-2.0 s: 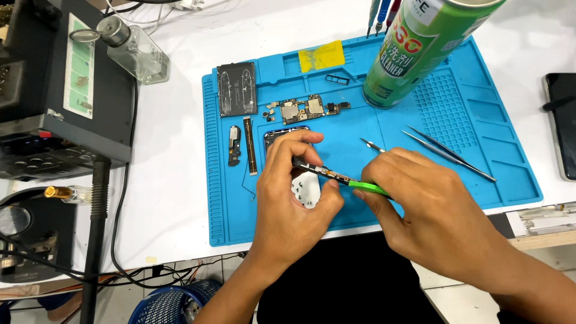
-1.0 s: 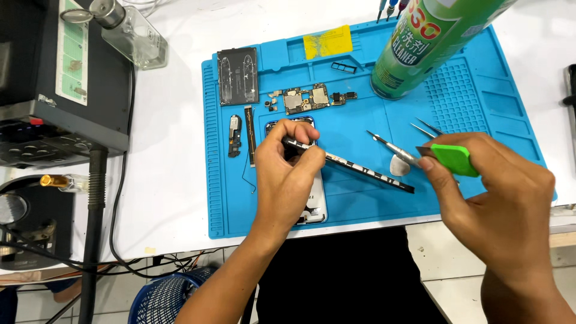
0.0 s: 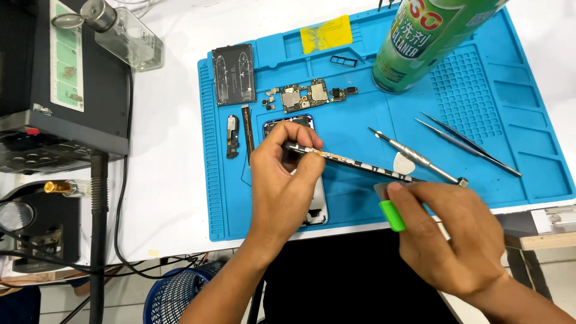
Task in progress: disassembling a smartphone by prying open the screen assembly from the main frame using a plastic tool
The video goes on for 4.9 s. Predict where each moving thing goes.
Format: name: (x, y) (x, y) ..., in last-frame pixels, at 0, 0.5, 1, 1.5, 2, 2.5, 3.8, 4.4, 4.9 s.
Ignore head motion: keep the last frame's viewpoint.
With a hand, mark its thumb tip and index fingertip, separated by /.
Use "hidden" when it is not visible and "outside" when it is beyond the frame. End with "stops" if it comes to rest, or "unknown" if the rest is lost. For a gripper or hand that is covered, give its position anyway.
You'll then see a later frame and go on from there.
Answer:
black smartphone screen assembly: (355, 163) (354, 164) (353, 166) (353, 168) (352, 170) (352, 162) (349, 161) (348, 159) (344, 158)
green pry tool with metal blade: (390, 211) (365, 195) (363, 195) (364, 192) (354, 198) (352, 189) (357, 190) (353, 188) (347, 188)
left hand: (314, 157)/(313, 152) (321, 166)/(319, 155) (320, 167)/(318, 157) (322, 169)/(318, 160) (319, 177)/(315, 167) (316, 165)/(308, 164) (314, 167)/(309, 163) (312, 166)/(307, 162) (310, 164)/(305, 161)
right hand: (383, 194)/(392, 185) (378, 188)/(374, 179) (375, 188)/(373, 178) (378, 187)/(371, 175) (373, 192)/(367, 179) (373, 184)/(363, 170) (380, 186)/(370, 169) (376, 185)/(367, 167) (374, 188)/(359, 167)

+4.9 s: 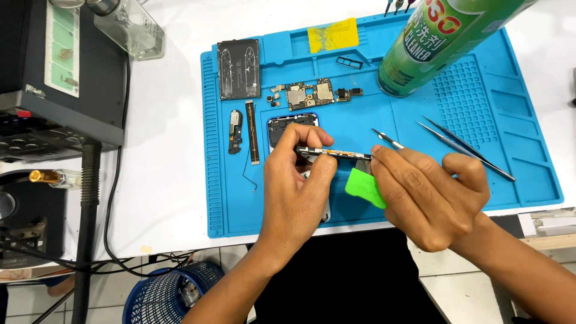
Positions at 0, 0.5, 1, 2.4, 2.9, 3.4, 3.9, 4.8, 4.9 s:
black smartphone screen assembly: (360, 156) (362, 161) (366, 165) (365, 165) (336, 187) (327, 189) (341, 184) (369, 197) (370, 197)
green pry tool with metal blade: (364, 184) (373, 186) (369, 195) (390, 191) (348, 217) (339, 218) (361, 213) (411, 214) (411, 215)
yellow plastic card: (333, 36) (333, 36) (333, 36) (333, 36) (333, 36) (304, 43) (359, 138) (381, 251) (377, 240)
left hand: (323, 161)/(319, 158) (327, 166)/(323, 163) (332, 171)/(326, 165) (329, 169)/(325, 165) (286, 187)/(295, 178) (278, 188)/(289, 179) (295, 187)/(305, 176) (340, 228)/(341, 208) (342, 229)/(341, 209)
right hand: (394, 185)/(374, 164) (399, 172)/(377, 165) (391, 193)/(380, 174) (441, 185)/(404, 166) (329, 35)/(326, 36) (331, 31)/(336, 25) (366, 168)/(405, 149) (391, 267)/(390, 259) (402, 263)/(393, 249)

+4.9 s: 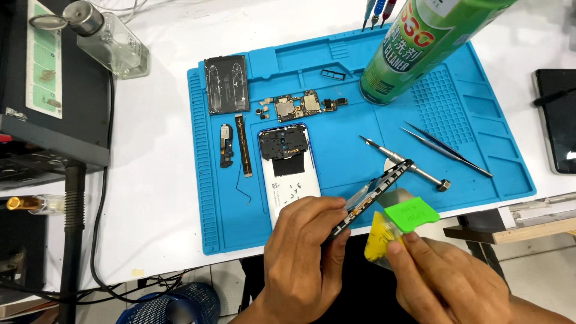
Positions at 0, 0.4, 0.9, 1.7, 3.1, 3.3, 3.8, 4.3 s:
black smartphone screen assembly: (369, 198) (370, 197) (370, 201) (374, 207) stops
green pry tool with metal blade: (409, 212) (409, 211) (411, 218) (415, 218) (408, 208) (410, 209) (432, 217) (424, 211)
left hand: (346, 230)/(343, 212) (344, 227)/(344, 210) (356, 235)/(349, 219) (355, 244)/(362, 235) (368, 242)/(368, 227) (374, 246)/(370, 229) stops
right hand: (402, 260)/(392, 247) (405, 254)/(394, 238) (404, 280)/(401, 251) (405, 264)/(403, 249) (394, 242)/(396, 252) (396, 236)/(395, 247) (408, 240)/(410, 222) (410, 224)/(393, 214)

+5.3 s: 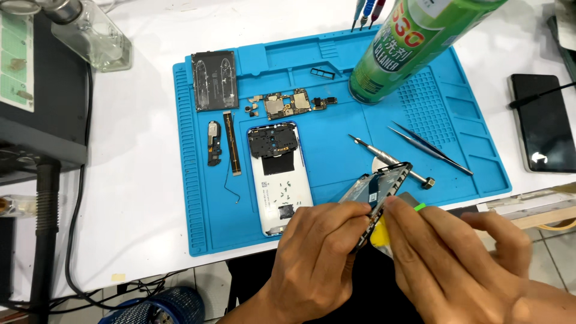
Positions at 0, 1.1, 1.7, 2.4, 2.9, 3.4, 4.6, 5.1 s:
black smartphone screen assembly: (373, 198) (371, 199) (343, 184) (321, 188) (331, 200) (320, 178) (336, 177) (360, 168)
green pry tool with metal blade: (416, 205) (417, 201) (383, 194) (337, 219) (347, 237) (350, 157) (441, 190) (417, 146)
yellow plastic card: (380, 234) (386, 231) (450, 167) (401, 172) (446, 162) (409, 167) (481, 198) (465, 152)
left hand: (366, 237)/(364, 222) (356, 230)/(356, 215) (311, 204)/(318, 186) (259, 199)/(270, 186) (267, 207)/(278, 197) (284, 167)/(292, 156) (294, 168)/(300, 164) (335, 198)/(322, 150)
right hand: (402, 232)/(392, 212) (399, 237)/(391, 211) (459, 171)/(443, 161) (390, 181)/(398, 166) (432, 159)/(441, 155) (403, 174)/(397, 147) (430, 188)/(423, 185) (408, 154)/(406, 162)

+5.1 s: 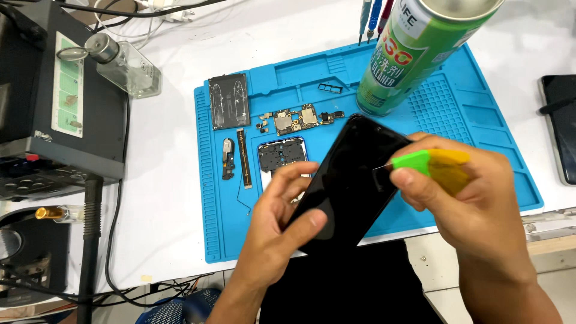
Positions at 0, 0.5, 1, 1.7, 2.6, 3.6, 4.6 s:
black smartphone screen assembly: (349, 184) (280, 179) (272, 179) (286, 171) (294, 176) (293, 182) (292, 182)
green pry tool with metal blade: (407, 163) (379, 204) (350, 192) (352, 190) (368, 197) (362, 197) (363, 194)
yellow plastic card: (449, 170) (396, 216) (394, 166) hidden (367, 182) stops
left hand: (323, 214)/(316, 167) (287, 179)/(282, 159) (278, 179)/(272, 155) (289, 162)/(273, 132) (304, 167)/(280, 136) (285, 172)/(279, 144) (290, 173)/(289, 154)
right hand: (394, 172)/(396, 178) (368, 212)/(367, 207) (391, 160)/(404, 157) (349, 205)/(349, 179) (351, 198)/(355, 211) (346, 199)/(353, 197) (346, 193)/(353, 194)

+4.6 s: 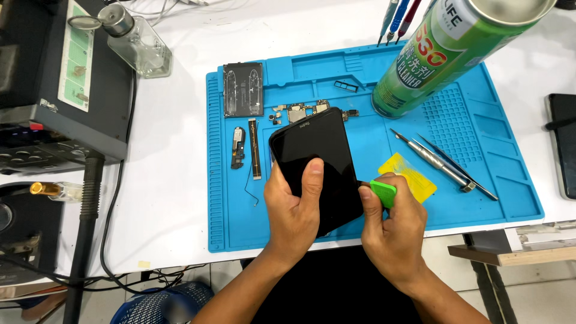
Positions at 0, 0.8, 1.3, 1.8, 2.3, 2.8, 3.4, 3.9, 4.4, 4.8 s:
black smartphone screen assembly: (317, 173) (316, 176) (321, 183) (321, 188) (321, 185) (326, 186) (327, 189) (325, 186) (328, 188) (336, 188)
green pry tool with metal blade: (381, 192) (381, 191) (385, 205) (387, 200) (384, 198) (389, 194) (393, 202) (392, 194) (390, 204) (397, 203)
left hand: (317, 162)/(314, 144) (311, 159)/(316, 143) (322, 180)/(324, 189) (322, 188)/(322, 177) (324, 183)/(322, 171) (326, 174)/(329, 177) (328, 183)/(330, 182) (323, 175)/(325, 179) (331, 188)/(329, 179) (338, 181)/(338, 185)
right hand: (364, 189)/(370, 191) (367, 192)/(361, 200) (368, 202)/(374, 209) (369, 196)/(372, 199) (371, 205)/(374, 206) (373, 201)/(372, 204) (376, 199)/(377, 201) (375, 199)/(370, 200) (368, 205)/(375, 210) (373, 204)/(377, 212)

